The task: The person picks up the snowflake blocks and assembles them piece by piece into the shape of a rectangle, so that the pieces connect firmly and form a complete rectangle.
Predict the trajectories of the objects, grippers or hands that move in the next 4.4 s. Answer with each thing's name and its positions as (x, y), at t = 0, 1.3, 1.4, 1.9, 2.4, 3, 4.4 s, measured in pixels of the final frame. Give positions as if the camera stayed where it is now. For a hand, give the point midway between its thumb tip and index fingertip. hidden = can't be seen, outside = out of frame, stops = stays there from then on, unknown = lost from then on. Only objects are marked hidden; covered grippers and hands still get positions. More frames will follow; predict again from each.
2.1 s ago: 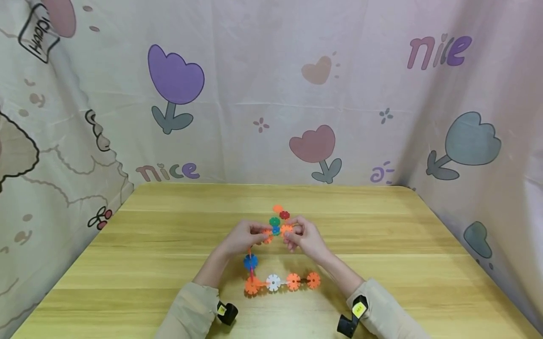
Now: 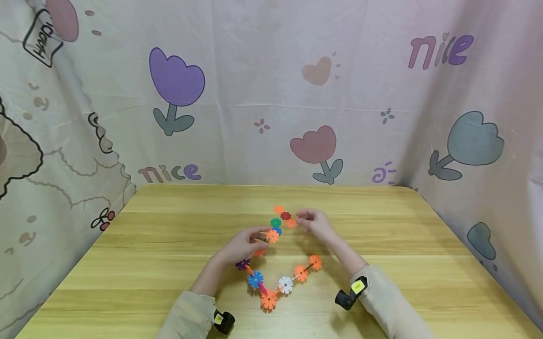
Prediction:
right hand: (292, 219) (288, 227) (289, 227) (292, 229) (287, 228) (281, 226) (276, 228)

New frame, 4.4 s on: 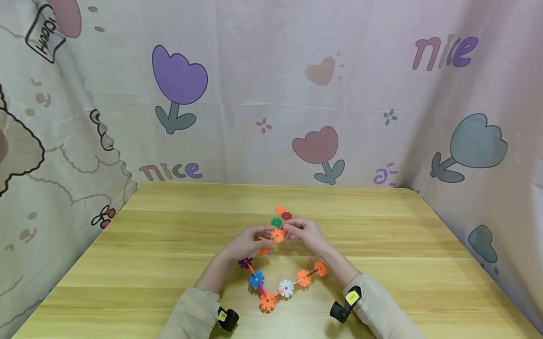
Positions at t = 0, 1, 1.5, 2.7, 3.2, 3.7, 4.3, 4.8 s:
orange snowflake block: (283, 228) (279, 226) (278, 227) (270, 232) stops
right hand: (277, 228) (272, 227) (272, 228) (286, 215) (283, 214) (282, 220) (284, 227) (275, 226)

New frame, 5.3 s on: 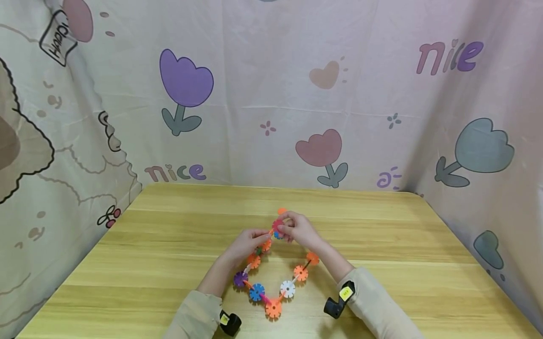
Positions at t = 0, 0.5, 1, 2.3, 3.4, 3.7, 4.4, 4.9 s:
multicolored snowflake block assembly: (261, 296) (262, 295) (260, 295) (270, 298) (280, 296) stops
red snowflake block: (277, 226) (276, 226) (275, 230) (269, 232) stops
right hand: (272, 227) (270, 226) (270, 230) (281, 223) (277, 236) (281, 233) stops

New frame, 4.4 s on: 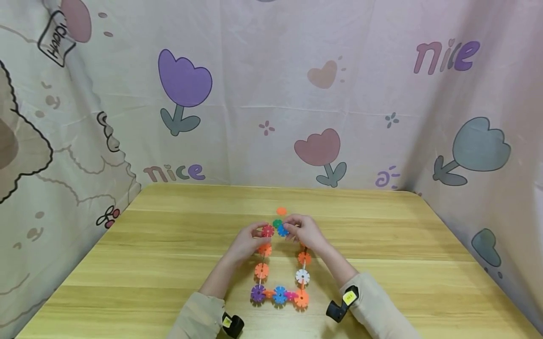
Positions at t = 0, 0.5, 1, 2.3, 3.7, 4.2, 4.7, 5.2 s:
blue snowflake block: (283, 231) (281, 230) (281, 230) (280, 231) (274, 235) stops

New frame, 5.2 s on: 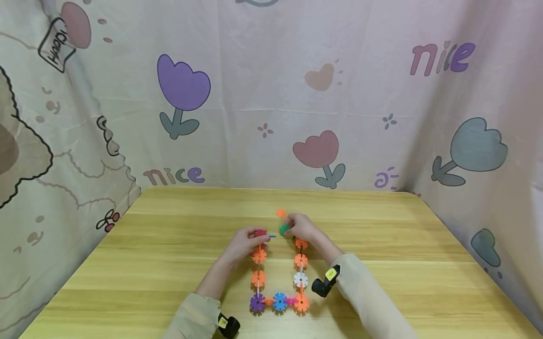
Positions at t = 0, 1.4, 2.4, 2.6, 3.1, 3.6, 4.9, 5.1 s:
green snowflake block: (284, 230) (283, 234) (282, 235) (281, 234) (278, 235) (277, 236) stops
right hand: (279, 233) (276, 236) (275, 237) (275, 237) (274, 236) (276, 237) (278, 209) (276, 212)

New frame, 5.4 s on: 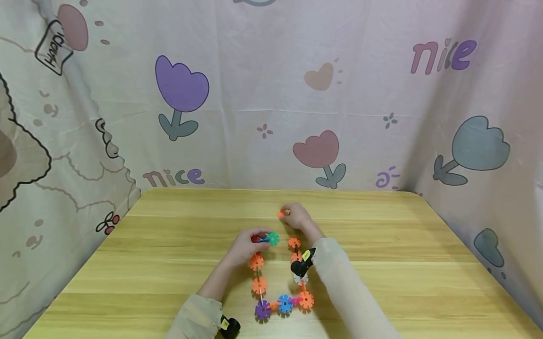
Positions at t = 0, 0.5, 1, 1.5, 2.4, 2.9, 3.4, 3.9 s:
orange snowflake block: (283, 215) (289, 216) (294, 224) (296, 229) (287, 236) (286, 237) stops
right hand: (275, 216) (282, 219) (288, 224) (290, 228) (284, 235) (283, 237) (281, 238) (278, 239)

